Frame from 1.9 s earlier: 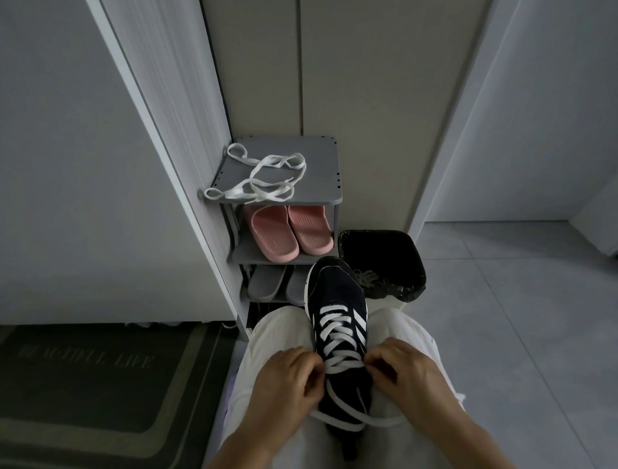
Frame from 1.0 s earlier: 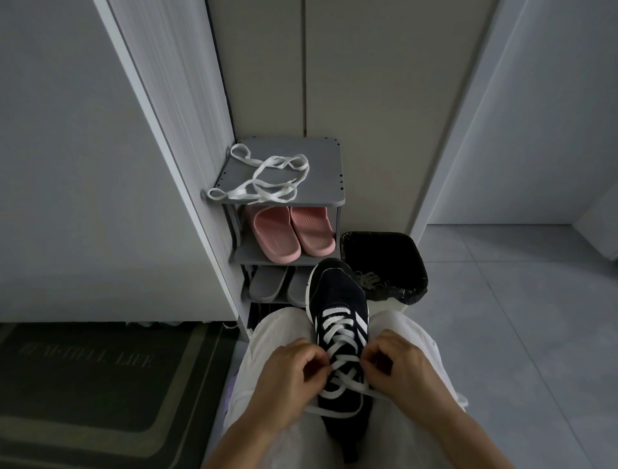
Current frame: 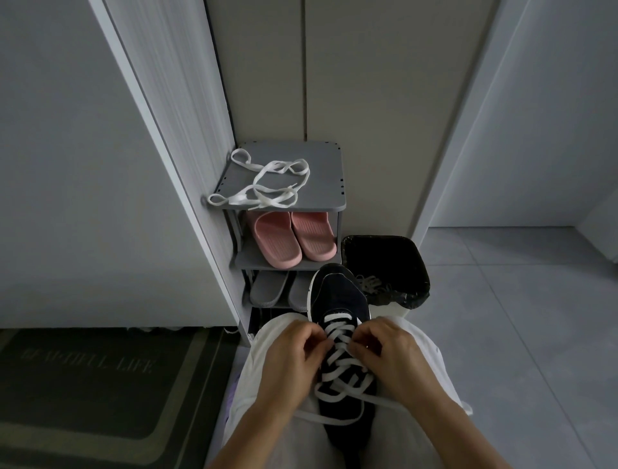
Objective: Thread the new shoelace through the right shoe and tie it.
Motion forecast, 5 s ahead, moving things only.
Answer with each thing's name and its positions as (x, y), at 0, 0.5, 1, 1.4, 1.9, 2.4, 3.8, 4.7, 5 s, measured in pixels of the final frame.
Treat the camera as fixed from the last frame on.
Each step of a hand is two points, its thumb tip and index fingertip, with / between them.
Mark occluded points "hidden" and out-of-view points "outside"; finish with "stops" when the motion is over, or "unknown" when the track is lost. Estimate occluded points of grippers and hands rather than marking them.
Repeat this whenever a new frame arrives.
left hand: (332, 336)/(326, 336) (326, 329)/(328, 323) (323, 334)/(322, 334) (331, 323)/(331, 317) (323, 328)/(323, 323) (320, 332)/(323, 332) (333, 387)/(329, 369) (326, 408)/(313, 402) (274, 426)/(272, 431)
right hand: (351, 333)/(353, 329) (353, 326)/(356, 320) (357, 329)/(360, 326) (353, 320)/(351, 316) (352, 319)/(354, 317) (354, 325)/(358, 324) (369, 383)/(370, 385) (371, 402)/(384, 406) (413, 419)/(431, 433)

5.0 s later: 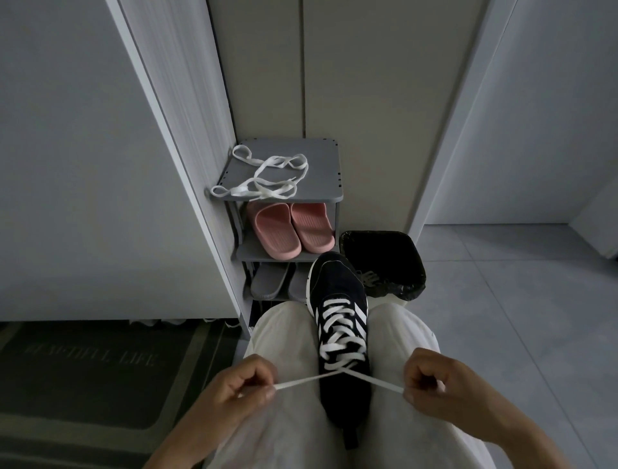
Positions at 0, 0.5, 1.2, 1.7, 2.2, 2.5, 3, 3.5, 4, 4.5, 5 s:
left hand: (275, 394)/(273, 401) (328, 355)/(326, 350) (326, 347)/(324, 339) (339, 371)/(330, 360) (337, 376)/(329, 359) (330, 372)/(316, 366) (288, 384)/(287, 403) (321, 367)/(314, 353) (332, 327)/(330, 325) (330, 336)/(326, 336) (332, 336)/(331, 338)
right hand: (406, 392)/(422, 401) (361, 361)/(363, 357) (355, 361)/(359, 358) (366, 365)/(371, 356) (364, 366)/(366, 349) (365, 368)/(381, 360) (399, 394)/(416, 403) (384, 357)/(385, 359) (356, 337)/(356, 331) (353, 340)/(360, 338) (344, 347)/(352, 348)

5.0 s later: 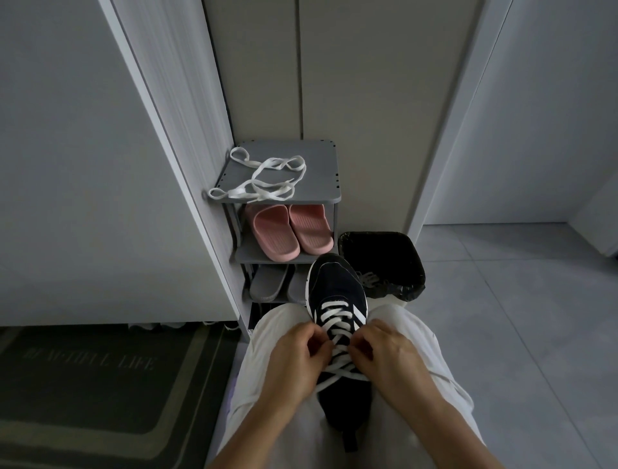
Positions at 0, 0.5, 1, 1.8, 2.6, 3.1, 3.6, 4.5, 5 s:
black Adidas sneaker: (341, 342) (341, 342) (341, 342) (341, 343) (345, 337) (350, 324) (343, 311) (342, 318) (341, 322)
white shoelace: (340, 349) (338, 349) (339, 347) (340, 348) (347, 316) (351, 312) (345, 322) (348, 327) (350, 330)
left hand: (331, 338)/(330, 339) (329, 343)/(331, 344) (330, 342)/(330, 341) (347, 398)/(325, 336) (344, 331)/(344, 319) (350, 331)/(349, 326) (345, 272)/(325, 248) unknown
right hand: (344, 349)/(351, 350) (346, 342)/(349, 342) (351, 339)/(354, 338) (347, 349)/(356, 329) (361, 315)/(363, 313) unknown

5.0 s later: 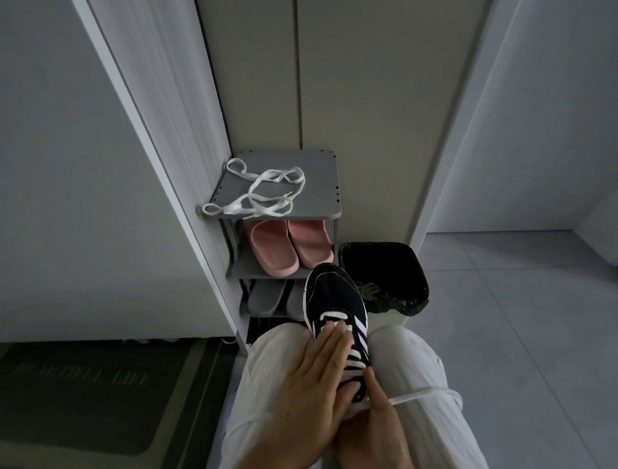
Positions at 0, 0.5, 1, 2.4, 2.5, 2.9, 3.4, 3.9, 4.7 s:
black Adidas sneaker: (342, 350) (343, 355) (342, 357) (342, 359) (344, 359) (338, 342) (367, 267) (385, 243) (359, 286)
white shoelace: (351, 360) (346, 365) (345, 370) (344, 367) (347, 361) (325, 316) (354, 260) (361, 247) (369, 214)
left hand: (357, 370)/(350, 333) (318, 345)/(327, 320) (322, 329)/(337, 314) (353, 429)/(341, 365) (353, 401)/(345, 363) (324, 334)/(332, 319) (331, 293)/(318, 279) (368, 275)/(345, 257) (376, 126)/(390, 132)

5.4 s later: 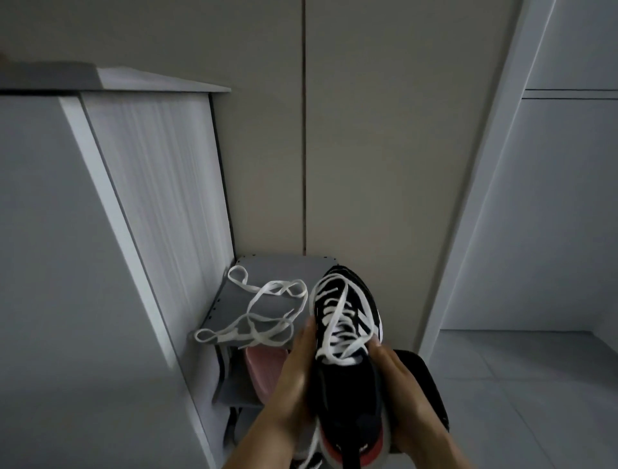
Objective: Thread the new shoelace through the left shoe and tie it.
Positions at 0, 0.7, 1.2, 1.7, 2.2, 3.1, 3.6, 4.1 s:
black Adidas sneaker: (348, 363) (327, 294) (316, 291) (312, 285) stops
white shoelace: (342, 324) (324, 258) (310, 259) (303, 305) stops
white shoelace: (261, 309) (246, 286) (233, 326) (248, 417) outside outside (439, 465) (414, 467)
left hand: (321, 315)/(348, 323) (224, 268)/(230, 266) (260, 340)/(257, 331) (290, 386)/(283, 372) (240, 463)/(243, 456) outside/(317, 465) outside outside
right hand: (365, 338)/(347, 332) (336, 271)/(324, 280) (335, 276)/(339, 286) (301, 328)/(289, 341) outside outside (462, 397)/(448, 396) (418, 402)/(410, 409)

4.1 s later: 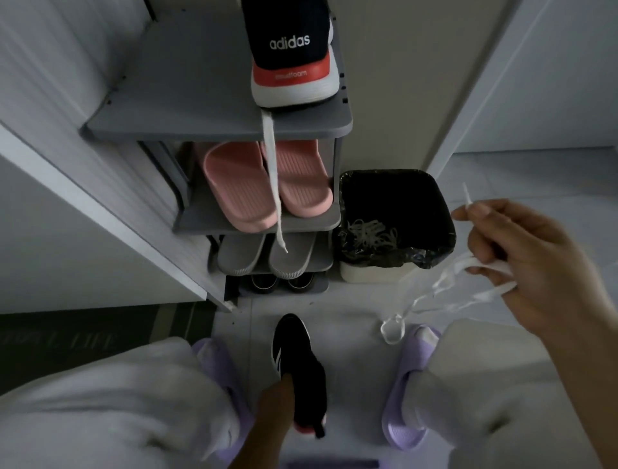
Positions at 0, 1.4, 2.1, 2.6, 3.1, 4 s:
black Adidas sneaker: (300, 374) outside (367, 433) outside stops
white shoelace: (454, 285) (457, 396) outside (415, 413) (460, 373) (360, 272)
left hand: (291, 373)/(285, 360) outside/(274, 337) (334, 280)/(333, 274) (338, 368)/(336, 336) (308, 286)/(292, 295) (305, 314)/(307, 317)
right hand: (469, 203)/(450, 215) (397, 326)/(390, 323) outside (359, 340)/(349, 364) (402, 315)/(412, 337) (322, 231)/(329, 199)

